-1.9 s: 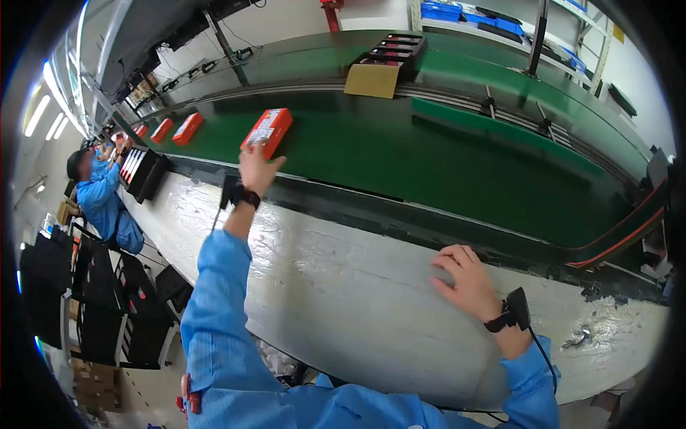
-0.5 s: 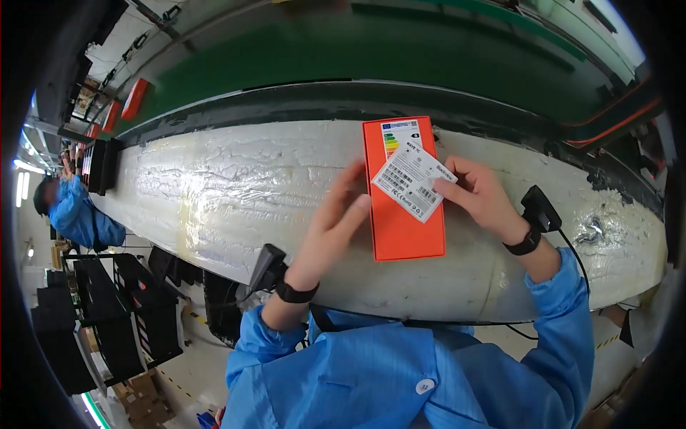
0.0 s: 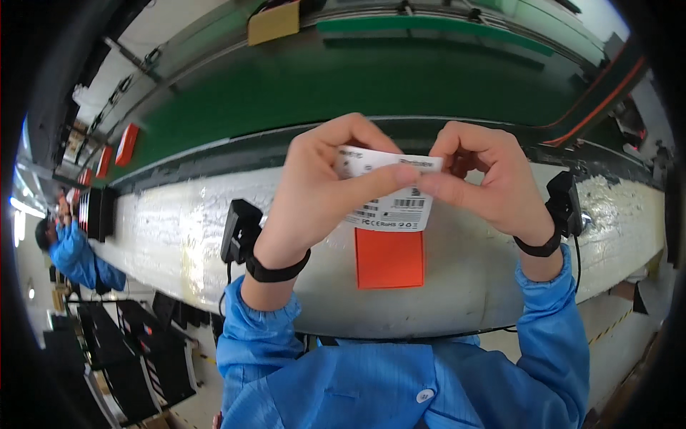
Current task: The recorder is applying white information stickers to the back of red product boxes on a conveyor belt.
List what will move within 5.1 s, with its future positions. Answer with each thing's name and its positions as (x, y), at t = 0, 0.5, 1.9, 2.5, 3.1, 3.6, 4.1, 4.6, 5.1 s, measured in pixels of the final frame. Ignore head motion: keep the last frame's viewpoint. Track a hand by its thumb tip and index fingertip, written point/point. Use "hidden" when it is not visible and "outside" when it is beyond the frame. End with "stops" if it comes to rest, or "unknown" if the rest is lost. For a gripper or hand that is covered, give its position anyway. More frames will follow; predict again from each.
white barcode sticker: (388, 191) (405, 193) (373, 261) (404, 221) (383, 251) (380, 260) stops
left hand: (411, 185)/(396, 168) (421, 188)/(407, 166) (291, 280)/(265, 300) (306, 284)/(301, 270) (362, 246)/(357, 247) (362, 255)/(359, 257) (361, 253)/(358, 254) (359, 255)/(353, 255) (354, 147)/(338, 126)
right hand: (425, 184)/(434, 183) (456, 180)/(445, 176) (430, 229)/(438, 229) (452, 213)/(455, 217) (430, 234)/(432, 237) (418, 240)/(427, 248) (418, 239)/(427, 245) (416, 243)/(425, 247) (407, 232)/(429, 233)

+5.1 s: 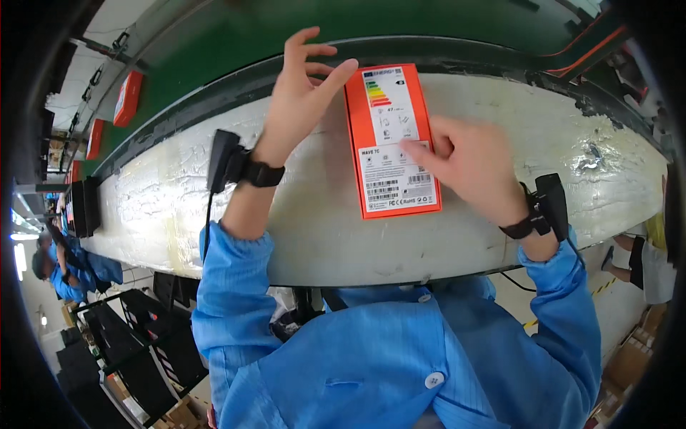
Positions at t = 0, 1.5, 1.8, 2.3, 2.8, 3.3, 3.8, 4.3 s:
red product box: (392, 140) outside stops
red product box: (128, 98) (128, 98) (128, 98) (128, 98) (128, 98) (157, 69) (257, 88) (394, 144)
white barcode sticker: (397, 177) outside stops
white barcode sticker: hidden (125, 78) (125, 78) (125, 78) (125, 78) (146, 74) (231, 78) (406, 145)
left hand: (348, 65)/(328, 46) (334, 92)/(348, 120) (304, 114)/(315, 134) (309, 126)/(310, 116) (190, 73)/(171, 67) (175, 77)/(148, 79) (286, 138)/(248, 109) (378, 181)/(326, 120)
right hand: (417, 155)/(442, 156) (401, 63)/(404, 57) (384, 100)/(389, 113) (419, 93)/(425, 92) (404, 106)/(397, 102) (402, 108)/(393, 107) (389, 112)/(390, 111) (437, 145)/(443, 143)

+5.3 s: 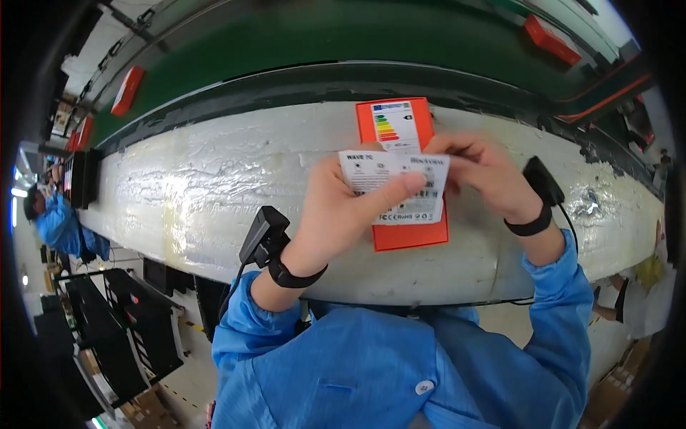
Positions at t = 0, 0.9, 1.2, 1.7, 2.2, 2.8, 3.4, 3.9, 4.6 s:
red product box: (403, 174) (403, 174) (403, 174) (403, 174) (403, 174) (403, 174) (403, 174) (400, 175) (432, 189)
white barcode sticker: (394, 188) (433, 187) (401, 219) (409, 208) (408, 209) (408, 208) (408, 208) (404, 209) hidden
left hand: (423, 192)/(418, 177) (228, 266)/(217, 270) (361, 225)/(355, 215) (374, 208)/(372, 210) (376, 210)/(372, 215) (377, 209)/(374, 213) (376, 210)/(365, 215) (375, 112)/(372, 106) (378, 147)/(358, 185)
right hand: (432, 167)/(425, 172) (471, 191)/(478, 189) (449, 206)/(456, 204) (446, 200)/(450, 205) (443, 199)/(450, 206) (444, 199)/(450, 204) (441, 204)/(450, 203) (438, 173)/(453, 156) (425, 244)/(416, 182)

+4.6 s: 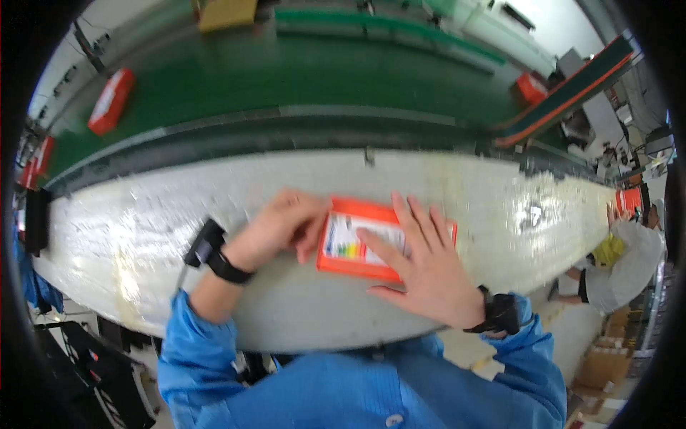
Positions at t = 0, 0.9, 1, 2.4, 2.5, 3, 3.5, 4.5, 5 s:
red product box: (386, 240) (496, 124) stops
red product box: (111, 101) (111, 101) (111, 101) (333, 227) (335, 242) (344, 250) stops
white barcode sticker: (103, 106) (103, 106) (103, 106) (387, 260) (394, 275) (383, 312) (382, 315) (347, 331) (378, 365)
left hand: (326, 200)/(310, 239) (280, 133)/(284, 142) (267, 124)/(268, 130) (357, 315)/(342, 271) (374, 322)/(356, 274) (352, 278)/(340, 245) (349, 285)/(337, 256) (346, 273)/(337, 254) (373, 311)/(372, 268)
right hand: (380, 286)/(366, 231) (339, 182)/(335, 153) (340, 190)/(334, 163) (351, 226)/(376, 227) (382, 244)/(396, 244) (391, 253)/(395, 251) (393, 253)/(387, 251) (386, 262)/(373, 254) (386, 291)/(374, 292)

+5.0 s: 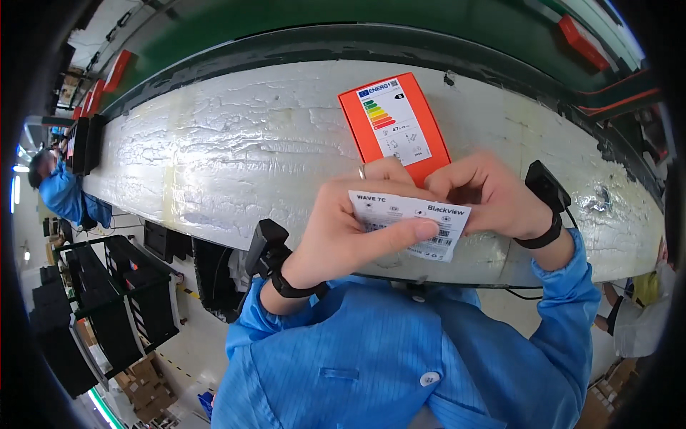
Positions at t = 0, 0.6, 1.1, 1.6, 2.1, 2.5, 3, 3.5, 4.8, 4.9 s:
red product box: (401, 153) (401, 153) (401, 153) (401, 153) (401, 153) (401, 153) (401, 153) (401, 153) (415, 157) (406, 163)
white barcode sticker: (408, 225) (461, 160) (452, 142) (421, 165) (433, 195) (432, 198) (433, 198) (430, 199) (409, 201) (398, 208)
left hand: (422, 231)/(432, 182) (251, 229)/(238, 260) (325, 200)/(308, 168) (368, 178)/(373, 174) (382, 199)/(375, 202) (381, 203)/(371, 207) (382, 204)/(371, 209) (383, 204)/(370, 209) (404, 93)/(401, 61) (405, 103)/(404, 87)
right hand: (441, 213)/(428, 212) (472, 176)/(477, 180) (461, 160)/(461, 163) (459, 174)/(461, 174) (450, 205)/(458, 209) (450, 207)/(456, 210) (451, 207)/(458, 209) (450, 209)/(458, 211) (453, 172)/(473, 177) (434, 185)/(450, 159)

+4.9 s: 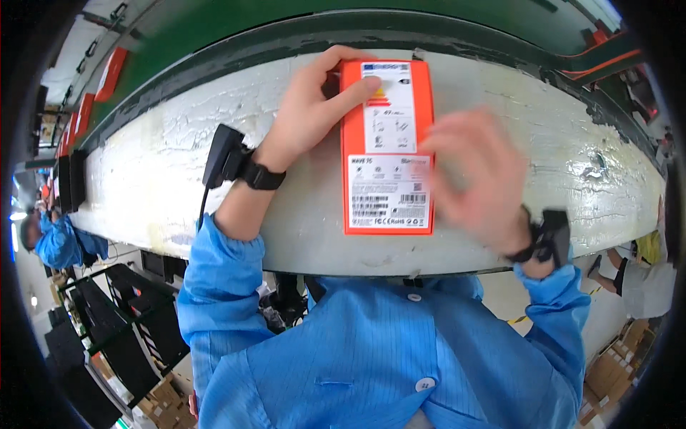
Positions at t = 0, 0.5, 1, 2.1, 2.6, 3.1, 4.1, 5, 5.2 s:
red product box: (387, 147) (429, 188) (448, 178) outside stops
red product box: (110, 74) (110, 74) (110, 74) (110, 74) (110, 74) (110, 74) (110, 74) (156, 28) (158, 23)
white barcode sticker: (389, 192) (478, 192) hidden outside stops
left hand: (373, 85)/(371, 68) (357, 140)/(325, 168) (323, 88)/(308, 100) (294, 105)/(285, 109) (287, 103)/(281, 114) (274, 96)/(274, 109) (303, 92)/(304, 101) (165, 47)/(141, 42) (167, 40)/(143, 38)
right hand: (415, 170)/(429, 140) (521, 169)/(537, 114) (434, 214)/(406, 144) (326, 117)/(326, 104) (320, 114)/(323, 106) (312, 116)/(304, 98) (345, 113)/(341, 103) (336, 110)/(331, 103) (335, 109)/(330, 101)

